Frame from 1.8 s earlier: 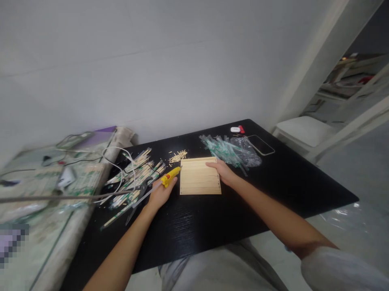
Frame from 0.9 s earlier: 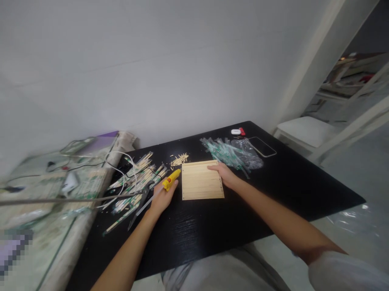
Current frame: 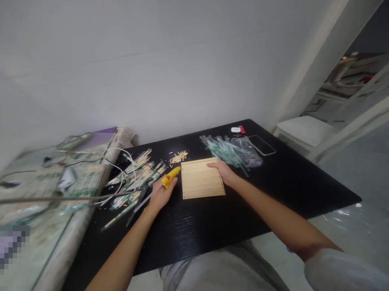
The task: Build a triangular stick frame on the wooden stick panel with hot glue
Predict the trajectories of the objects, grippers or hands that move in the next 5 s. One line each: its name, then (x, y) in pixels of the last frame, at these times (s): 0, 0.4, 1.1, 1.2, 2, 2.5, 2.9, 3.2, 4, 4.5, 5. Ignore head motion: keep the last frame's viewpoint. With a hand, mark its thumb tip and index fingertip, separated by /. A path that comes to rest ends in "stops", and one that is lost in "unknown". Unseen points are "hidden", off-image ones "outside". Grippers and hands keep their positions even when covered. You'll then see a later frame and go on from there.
yellow hot glue gun: (170, 176) (172, 177) (173, 178) (173, 178) (174, 179) (175, 179) (176, 179) (175, 179) (165, 173) (163, 174) (162, 174)
wooden stick panel: (202, 179) (204, 176) (207, 165) (207, 165) (206, 165) (206, 166) (206, 166) (205, 167) (201, 179) (200, 183) (200, 183)
left hand: (175, 178)/(176, 173) (177, 179)/(177, 178) (178, 180)/(178, 183) (178, 181)/(178, 182) (179, 181)/(179, 183) (179, 181)/(179, 183) (179, 181)/(180, 181) (179, 181)/(178, 184) (173, 174)/(173, 173) (169, 172)/(169, 177) (169, 172)/(169, 177)
right hand: (207, 165)/(205, 165) (208, 163)/(207, 162) (216, 154)/(213, 154) (216, 154)/(214, 154) (214, 155)/(213, 155) (214, 155)/(213, 155) (213, 155)/(213, 155) (212, 155)/(212, 156) (209, 157)/(205, 163) (206, 160)/(202, 166) (205, 160)/(201, 166)

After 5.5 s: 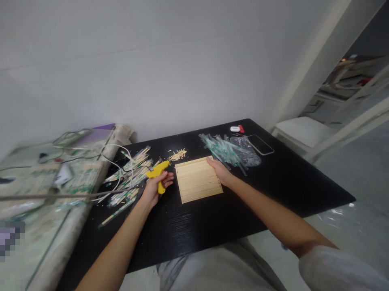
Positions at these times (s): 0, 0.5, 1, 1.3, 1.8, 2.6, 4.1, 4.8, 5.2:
yellow hot glue gun: (159, 171) (160, 172) (160, 171) (160, 171) (156, 171) (160, 172) (156, 170) (171, 177) (175, 181)
wooden stick panel: (198, 179) (199, 178) (199, 179) (199, 177) (194, 166) (194, 185) (198, 157) stops
left hand: (168, 173)/(166, 172) (173, 177)/(165, 175) (175, 179)/(166, 177) (174, 179)/(166, 176) (169, 172)/(164, 174) (174, 176)/(167, 176) (166, 169)/(166, 173) (178, 179)/(177, 187) (181, 185)/(179, 188)
right hand: (205, 158)/(201, 164) (206, 157)/(201, 164) (205, 157)/(202, 164) (206, 156)/(202, 163) (206, 162)/(203, 157) (204, 180)/(206, 175) (206, 165)/(203, 153) stops

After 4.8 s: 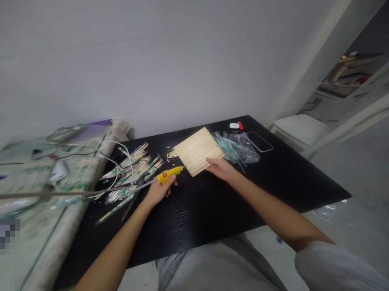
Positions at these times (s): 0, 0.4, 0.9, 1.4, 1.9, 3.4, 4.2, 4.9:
yellow hot glue gun: (169, 174) (173, 178) (173, 176) (171, 176) (162, 170) (176, 180) (159, 169) (180, 182)
wooden stick panel: (199, 151) (199, 152) (198, 152) (197, 155) stops
left hand: (177, 175)/(175, 184) (180, 182)/(177, 185) (179, 181)/(176, 184) (178, 179)/(175, 182) (170, 170)/(171, 179) (181, 182)/(176, 186) (169, 171)/(166, 177) (183, 183)/(177, 188)

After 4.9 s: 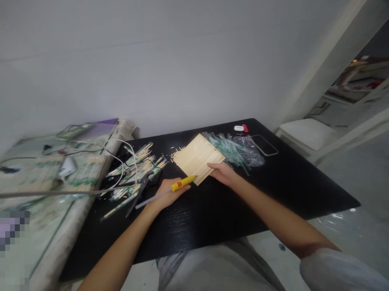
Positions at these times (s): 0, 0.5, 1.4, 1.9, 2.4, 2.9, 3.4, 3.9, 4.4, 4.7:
yellow hot glue gun: (183, 183) (184, 183) (171, 174) (173, 174) (164, 171) (167, 171) (158, 167) (157, 169) (158, 170) (160, 168)
wooden stick panel: (199, 158) (198, 160) (198, 162) (199, 163) (198, 163) (199, 162) (197, 161) (194, 178) (191, 190) (193, 187)
left hand: (187, 184)/(180, 188) (188, 182)/(180, 189) (177, 175)/(169, 182) (178, 175)/(170, 182) (171, 171)/(167, 177) (173, 171)/(167, 179) (167, 166)/(165, 172) (172, 171)/(164, 174) (174, 171)/(166, 174) (173, 172)/(168, 176)
right hand: (206, 164)/(204, 152) (206, 165)/(203, 153) (206, 166)/(204, 159) (204, 167)/(203, 159) (205, 166)/(202, 158) (206, 166)/(203, 157) (208, 166)/(207, 161) (203, 170)/(201, 158) (197, 173)/(197, 175) (198, 172)/(198, 175)

